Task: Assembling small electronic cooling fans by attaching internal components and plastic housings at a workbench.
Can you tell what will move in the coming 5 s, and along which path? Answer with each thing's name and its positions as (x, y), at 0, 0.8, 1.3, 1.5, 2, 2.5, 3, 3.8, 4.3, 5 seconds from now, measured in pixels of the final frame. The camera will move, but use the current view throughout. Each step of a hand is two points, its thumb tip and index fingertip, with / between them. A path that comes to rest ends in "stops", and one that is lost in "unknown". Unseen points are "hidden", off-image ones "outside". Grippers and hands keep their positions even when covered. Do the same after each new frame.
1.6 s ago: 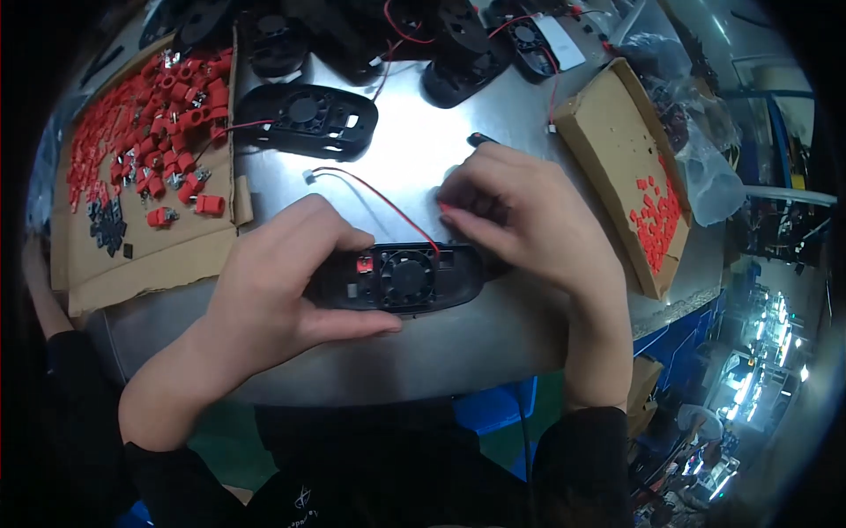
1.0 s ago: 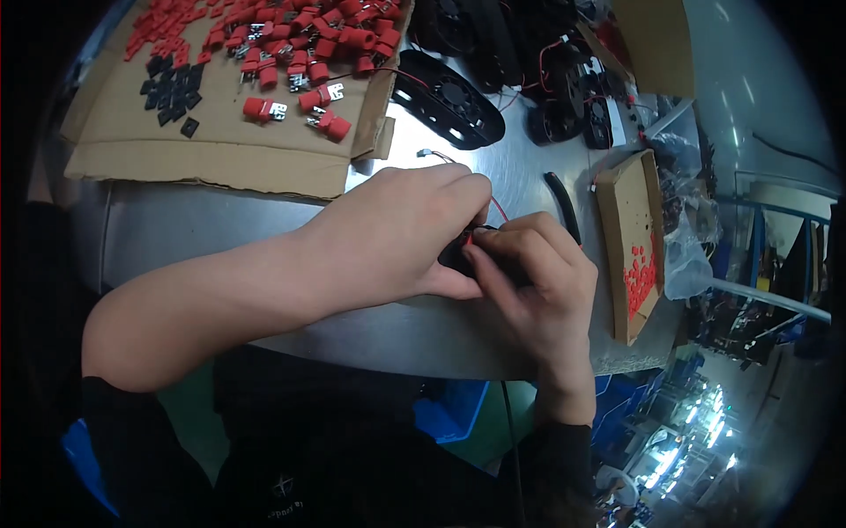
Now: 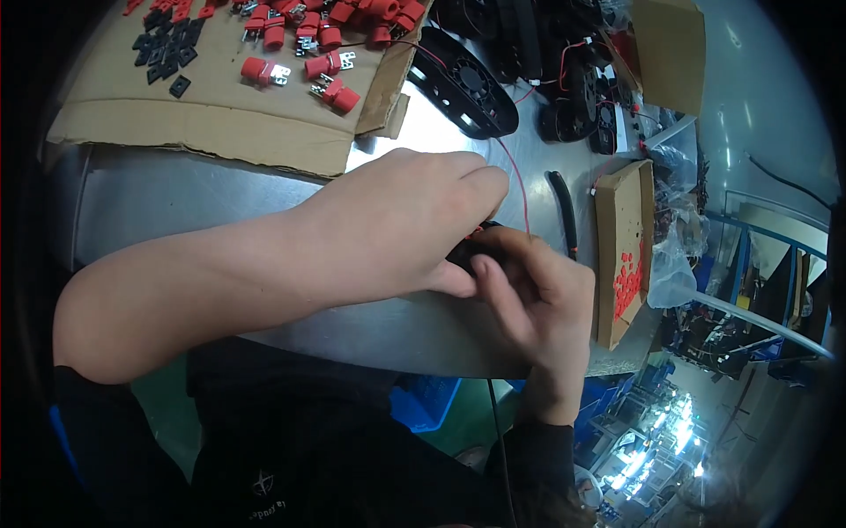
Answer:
black oval fan housing with red wire: (473, 251) (496, 257) (501, 255) (497, 251) (501, 262) (495, 261) (500, 257) (495, 266) (488, 281) (483, 285)
small red square plastic clip: (476, 232) (475, 232) (479, 237) (478, 235) (479, 238) (481, 240) (483, 242) (477, 252) (472, 258) (476, 259)
black-handled cutting pliers: (566, 218) (615, 217) (580, 263) (565, 261) (580, 271) (587, 299) (580, 307) (613, 303) (663, 257) (668, 277)
left hand: (462, 280)/(469, 210) (473, 291)/(469, 212) (476, 281)/(471, 212) (477, 273)/(469, 208) (484, 286)/(480, 219) (479, 284)/(478, 222) (462, 273)/(474, 230) (463, 271)/(480, 231) (448, 292)/(460, 239) (442, 302)/(447, 256)
right hand: (482, 267)/(487, 243) (628, 213)/(632, 170) (711, 347)/(693, 198) (698, 358)/(689, 195) (703, 295)/(637, 177) (704, 359)/(620, 272) (675, 425)/(648, 260) (697, 356)/(626, 302) (704, 282)/(631, 275) (695, 277)/(609, 316)

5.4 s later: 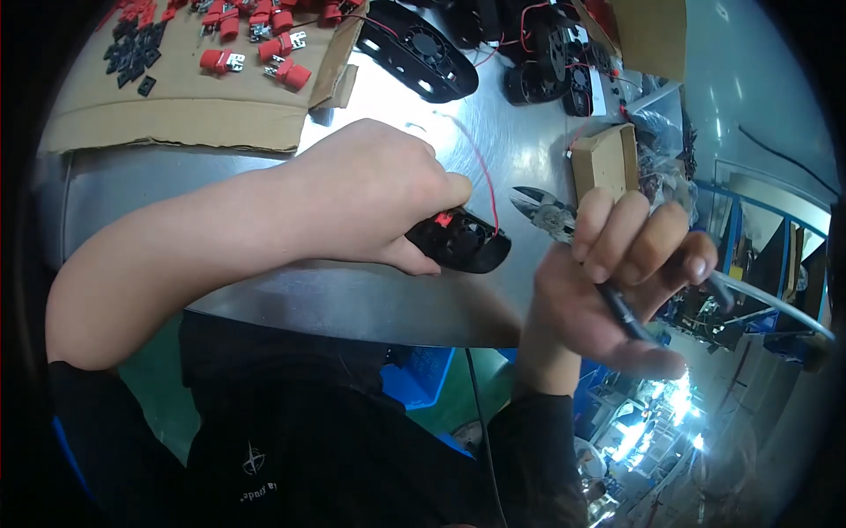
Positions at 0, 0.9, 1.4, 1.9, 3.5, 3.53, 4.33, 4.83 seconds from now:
black oval fan housing with red wire: (459, 242) (455, 233) (462, 223) (460, 227) (458, 222) stops
small red square plastic clip: (443, 219) (440, 215) hidden hidden (444, 203) (443, 202) (441, 201) (443, 208)
black-handled cutting pliers: (601, 264) (537, 268) (532, 261) (559, 237) (556, 236) (554, 235) (561, 263) (562, 254)
left hand: (430, 263)/(421, 204) (430, 254)/(417, 191) (434, 238)/(417, 191) (437, 242)/(423, 198) (445, 243)/(425, 188) (444, 242)/(423, 188) stops
right hand: (679, 412)/(699, 271) (587, 406)/(608, 269) (604, 404)/(591, 231) (629, 285)/(558, 187) (668, 279)/(606, 201) (670, 274)/(604, 199) (647, 322)/(579, 250) (652, 297)/(585, 243)

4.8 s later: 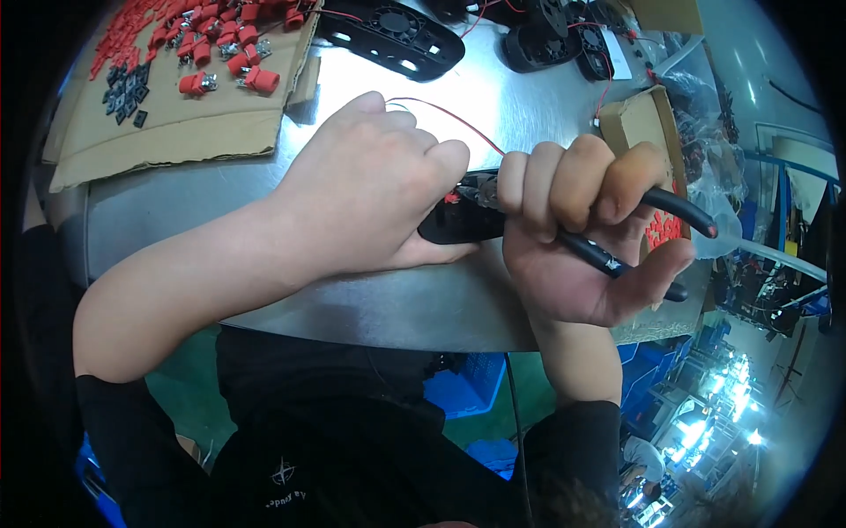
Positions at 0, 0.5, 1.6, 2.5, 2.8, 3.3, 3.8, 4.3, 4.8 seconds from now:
black oval fan housing with red wire: (467, 214) (462, 221) (430, 210) (474, 207) (477, 204) (480, 200) (486, 200) (487, 195) (479, 183)
black-handled cutting pliers: (588, 235) (606, 273) (500, 182) (572, 256) (564, 286) (565, 276) (571, 296) (551, 302) (522, 299)
left hand: (457, 237)/(419, 176) (458, 249)/(417, 184) (440, 206)/(438, 154) (425, 253)/(454, 152) (430, 247)/(456, 146) (426, 246)/(455, 145) (428, 241)/(454, 141) (421, 244)/(451, 147) (427, 238)/(441, 161)
right hand: (714, 285)/(618, 217) (692, 352)/(603, 248) (470, 210)/(475, 185) (679, 454)/(641, 179) (648, 491)/(616, 214) (657, 485)/(630, 200) (627, 501)/(644, 225) outside/(645, 208) outside/(598, 167)

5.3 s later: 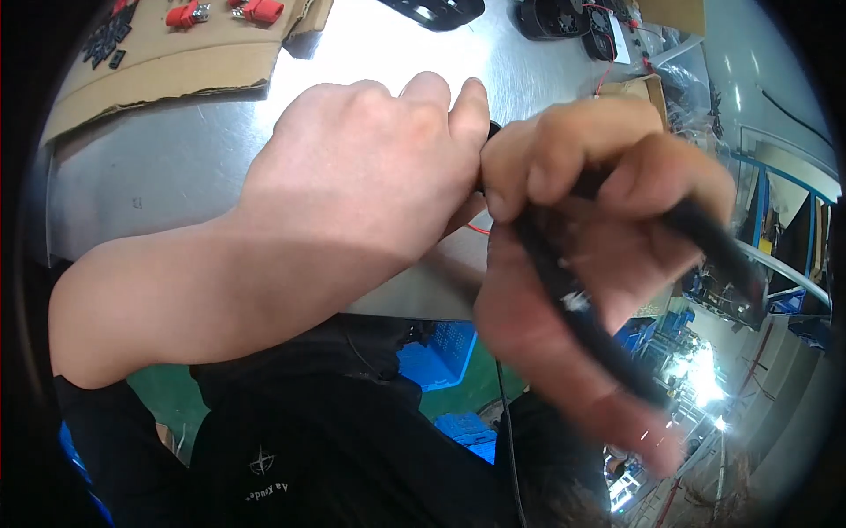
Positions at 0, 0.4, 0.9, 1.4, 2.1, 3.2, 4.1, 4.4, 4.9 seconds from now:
black oval fan housing with red wire: (490, 135) (467, 193) (461, 225) (446, 213) (483, 199) hidden hidden hidden hidden
black-handled cutting pliers: (582, 257) (621, 202) (663, 160) (625, 264) (597, 248) (579, 132) (547, 129) stops
black oval fan housing with red wire: hidden hidden hidden hidden hidden hidden (172, 358) (210, 420) (420, 311)
red connector with metal terminals: hidden hidden hidden hidden hidden hidden (269, 10) (297, 251) (351, 282)
left hand: (423, 196)/(431, 128) (446, 221)/(431, 141) (445, 249)/(426, 164) (442, 248)/(439, 163) (442, 211)/(444, 150) unknown
right hand: (642, 498)/(654, 148) (763, 278)/(642, 175) (759, 165)/(633, 187) (692, 268)/(601, 278) (708, 408)/(635, 214) (692, 185)/(622, 106) (275, 24)/(302, 1) (309, 266)/(308, 221) (438, 335)/(453, 305)

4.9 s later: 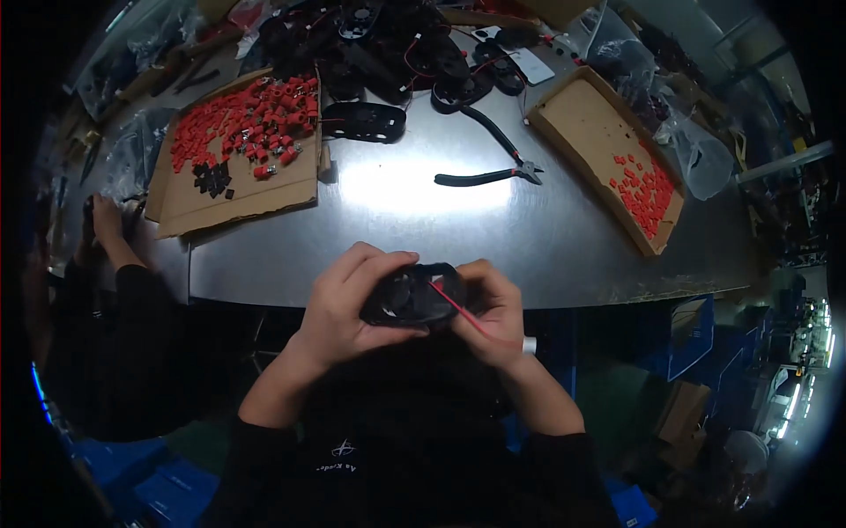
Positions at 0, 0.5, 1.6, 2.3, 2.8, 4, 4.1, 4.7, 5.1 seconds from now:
black oval fan housing with red wire: (414, 294) (368, 262) (431, 224) (447, 228) (432, 226) (411, 226) (409, 225) stops
red connector with metal terminals: (373, 286) (405, 298) hidden hidden hidden hidden hidden (387, 216) (382, 216)
small red square plastic clip: hidden hidden hidden hidden hidden (472, 157) (469, 156) (450, 169) (425, 165)
left hand: (421, 336)/(403, 252) (328, 269)/(393, 249) (432, 250)/(415, 203) (434, 257)/(428, 206) (420, 257)/(421, 201) (407, 256)/(404, 202) (407, 255)/(403, 201) (411, 252)/(395, 200) (405, 251)/(391, 194)
right hand: (432, 311)/(437, 289) (398, 310)/(402, 295) (419, 106)/(418, 95) (231, 155)/(229, 151) (243, 142)/(232, 134) (480, 161)/(491, 150) (477, 159)/(483, 148) (460, 169)/(457, 155) (430, 259)/(408, 206)

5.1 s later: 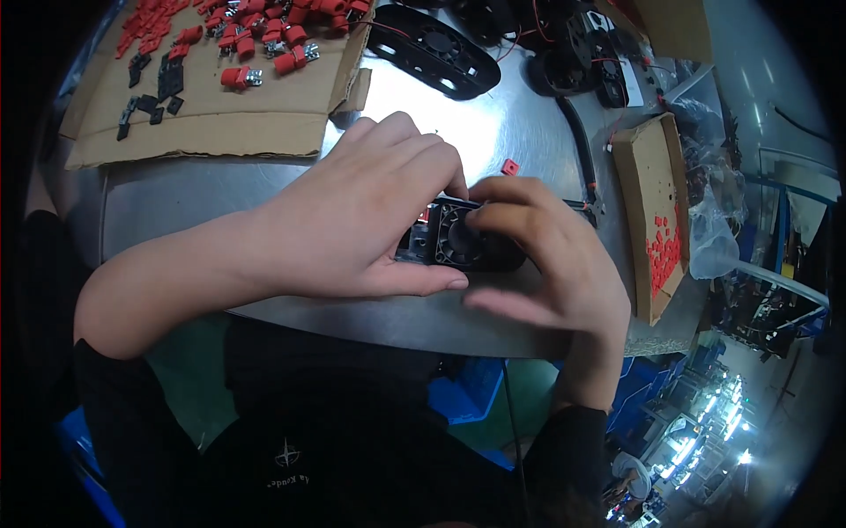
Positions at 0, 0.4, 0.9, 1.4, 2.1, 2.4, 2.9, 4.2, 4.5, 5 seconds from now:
black-handled cutting pliers: (580, 178) (580, 178) (580, 178) (580, 178) (580, 178) (580, 178) (580, 178) (580, 178) (580, 178) (375, 313)
black oval fan housing with red wire: (457, 236) (456, 247) (451, 249) (447, 238) (455, 234) (454, 235) (446, 234) (441, 231) (462, 230) (462, 225)
small red square plastic clip: (509, 166) (509, 166) (509, 166) (509, 166) (486, 146) (475, 137) (444, 189) (439, 209) (432, 209) (430, 204)
left hand: (441, 277)/(450, 190) (434, 239)/(435, 142) (428, 209)/(425, 170) (404, 282)/(426, 204) (417, 270)/(422, 191) (422, 268)/(428, 188) (418, 265)/(417, 187) (418, 253)/(418, 190) (427, 260)/(424, 185) (432, 256)/(427, 181)
right hand: (471, 298)/(474, 222) (478, 283)/(462, 235) (475, 287)/(459, 240) (487, 281)/(478, 224) (490, 145)/(500, 136) (495, 145)/(497, 127) (467, 212)/(466, 197) (468, 263)/(461, 221) (535, 209)/(585, 126) (732, 462)/(769, 129)

